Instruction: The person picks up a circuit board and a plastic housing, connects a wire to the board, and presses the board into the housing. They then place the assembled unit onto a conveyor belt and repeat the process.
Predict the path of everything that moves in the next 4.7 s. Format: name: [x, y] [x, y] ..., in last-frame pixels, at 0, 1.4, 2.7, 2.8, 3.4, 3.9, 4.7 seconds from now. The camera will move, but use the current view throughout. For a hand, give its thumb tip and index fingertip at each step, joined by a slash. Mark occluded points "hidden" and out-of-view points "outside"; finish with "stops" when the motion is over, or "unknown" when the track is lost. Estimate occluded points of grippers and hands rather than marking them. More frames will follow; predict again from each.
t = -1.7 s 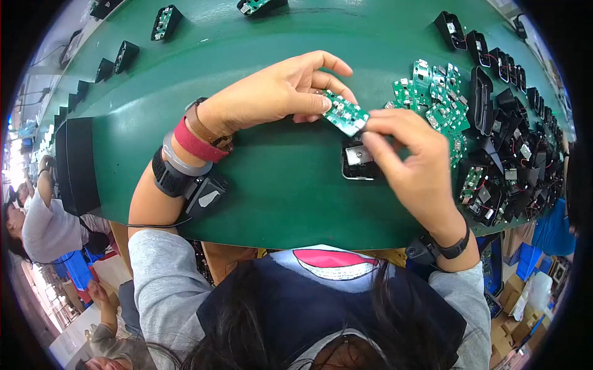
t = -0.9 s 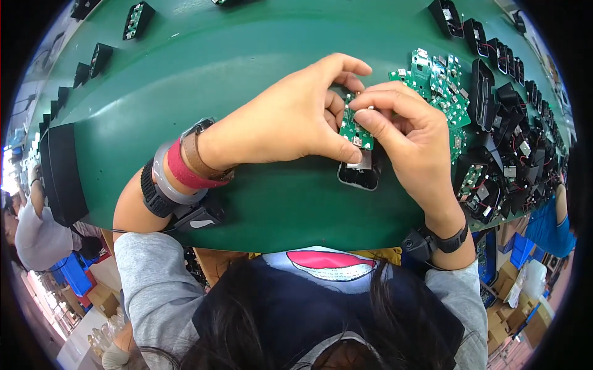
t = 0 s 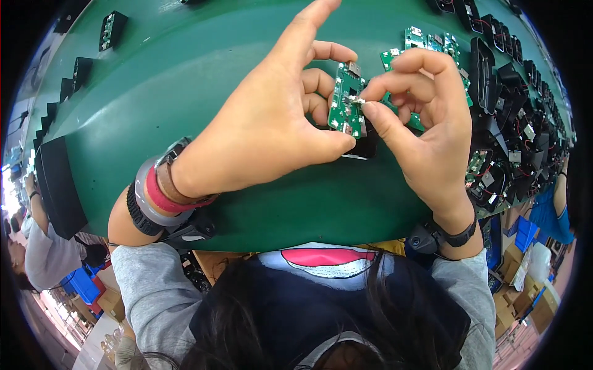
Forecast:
green circuit board: [347, 100] [362, 95] [357, 110] [355, 110] [348, 118] outside outside
black plastic housing: [359, 139] [354, 120] [357, 109] [355, 109] [347, 119] outside outside
left hand: [379, 133]/[329, 4] [358, 135]/[333, 2] [334, 121]/[318, 23] [338, 122]/[321, 19] [344, 133]/[328, 26] outside outside
right hand: [371, 108]/[388, 65] [370, 103]/[373, 49] [374, 119]/[369, 32] [369, 119]/[370, 30] [348, 139]/[351, 87] [354, 120]/[355, 86] [386, 120]/[388, 111]

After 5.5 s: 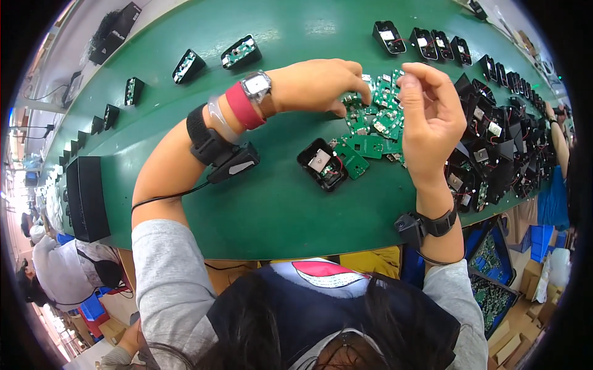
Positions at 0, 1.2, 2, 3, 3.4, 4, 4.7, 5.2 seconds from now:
black plastic housing: [322, 165] [322, 165] [322, 165] [322, 165] [322, 165] [313, 159] [308, 162] [309, 155]
green circuit board: [352, 104] [316, 147] [300, 151] [301, 150] [302, 149] [309, 140] [303, 149] [311, 146]
left hand: [342, 110]/[361, 99] [308, 148]/[321, 132] [314, 155]/[322, 122] [322, 185]/[319, 129] [320, 183]/[326, 122] [316, 192]/[306, 93] [313, 187]/[316, 93] [330, 185]/[299, 91]
right hand: [407, 78]/[404, 68] [322, 151]/[321, 143] [320, 151]/[316, 146] [330, 153]/[322, 118] [326, 153]/[323, 107] [327, 149]/[327, 112] [330, 153]/[315, 118] [333, 142]/[316, 117]

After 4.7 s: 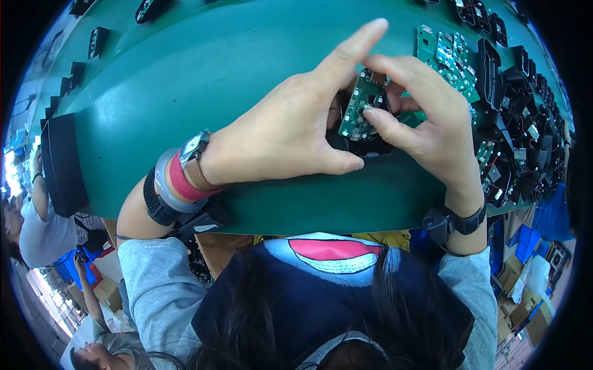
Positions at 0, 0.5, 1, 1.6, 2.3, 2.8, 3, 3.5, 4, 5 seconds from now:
black plastic housing: [366, 125] [373, 117] [370, 120] [368, 114] [350, 17] outside stops
green circuit board: [363, 105] [374, 102] [368, 115] [368, 113] [355, 17] outside outside stops
black plastic housing: outside outside outside outside outside outside outside [399, 121] [382, 125] [382, 125]
green circuit board: hidden hidden hidden hidden [429, 47] [429, 47] [429, 47] [429, 47] [414, 54] [371, 77]
left hand: [353, 154]/[377, 27] [375, 153]/[357, 18] [364, 149]/[366, 73] [355, 152]/[355, 111] [329, 41]/[324, 21] outside outside [378, 152]/[378, 74] [412, 48]/[425, 46] [373, 56]/[368, 51]
right hand: [378, 111]/[367, 60] [383, 97]/[364, 59] [378, 108]/[357, 74] [397, 145]/[388, 115] [412, 94]/[410, 73] [497, 44]/[489, 38] [470, 39]/[465, 37] [498, 42]/[490, 35] [466, 53]/[464, 44] [390, 103]/[392, 71]

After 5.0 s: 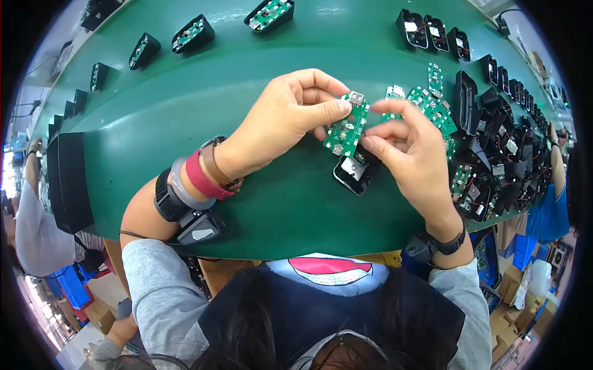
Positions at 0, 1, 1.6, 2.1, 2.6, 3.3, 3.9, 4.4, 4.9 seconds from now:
green circuit board: [347, 125] [348, 142] [353, 141] [352, 143] [356, 154] [356, 135] [369, 143] [367, 136] [371, 147]
left hand: [349, 105]/[346, 98] [353, 120]/[355, 116] [356, 168]/[358, 116] [352, 171]/[355, 115] [355, 172]/[361, 119] [350, 170]/[366, 104] [351, 176]/[378, 114] [359, 169]/[376, 116] [350, 165]/[380, 118]
right hand: [368, 144]/[369, 114] [357, 128]/[353, 114] [362, 130]/[350, 124] [353, 139]/[346, 116] [347, 137]/[345, 130] [372, 139]/[373, 130] [384, 148]/[383, 145] [381, 146]/[383, 136] [385, 148]/[383, 140]

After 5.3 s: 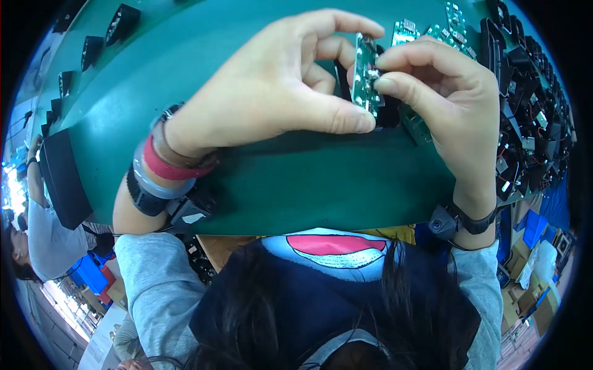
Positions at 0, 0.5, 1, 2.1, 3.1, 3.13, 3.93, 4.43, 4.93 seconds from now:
black plastic housing: [375, 102] [375, 102] [376, 130] [393, 123] outside outside stops
green circuit board: [365, 77] [352, 65] [381, 104] [393, 122] outside outside stops
black plastic housing: outside outside outside outside outside outside outside [109, 233] hidden
left hand: [366, 126]/[376, 45] [349, 116]/[348, 21] [363, 147]/[372, 4] [363, 160]/[377, 124] outside outside outside [118, 215]/[101, 222] [112, 235]/[98, 236]
right hand: [392, 78]/[385, 59] [374, 102]/[363, 19] [380, 153]/[370, 54] [433, 178]/[424, 133] [429, 127]/[428, 84] [413, 123]/[408, 83] [345, 105]/[343, 92] [362, 97]/[356, 84] [464, 106]/[460, 89]

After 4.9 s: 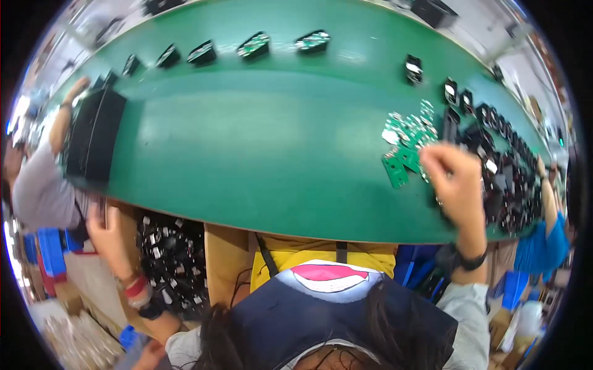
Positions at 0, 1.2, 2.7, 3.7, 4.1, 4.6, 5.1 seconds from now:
black plastic housing: [413, 68] [398, 92] [344, 166] stops
green circuit board: hidden [360, 129] [345, 161] [349, 155] [349, 155] [351, 162] [345, 164]
left hand: [115, 206]/[99, 198] [359, 124]/[367, 102] [362, 139]/[359, 140] [340, 172]/[360, 134] [339, 176]/[360, 133] [346, 168]/[362, 139] [345, 166]/[350, 142]
right hand: [426, 155]/[425, 148] [399, 107]/[403, 93] [368, 154]/[371, 144] [369, 155]/[367, 139] [363, 171]/[365, 158] [355, 170]/[354, 164] [358, 162]/[356, 150]

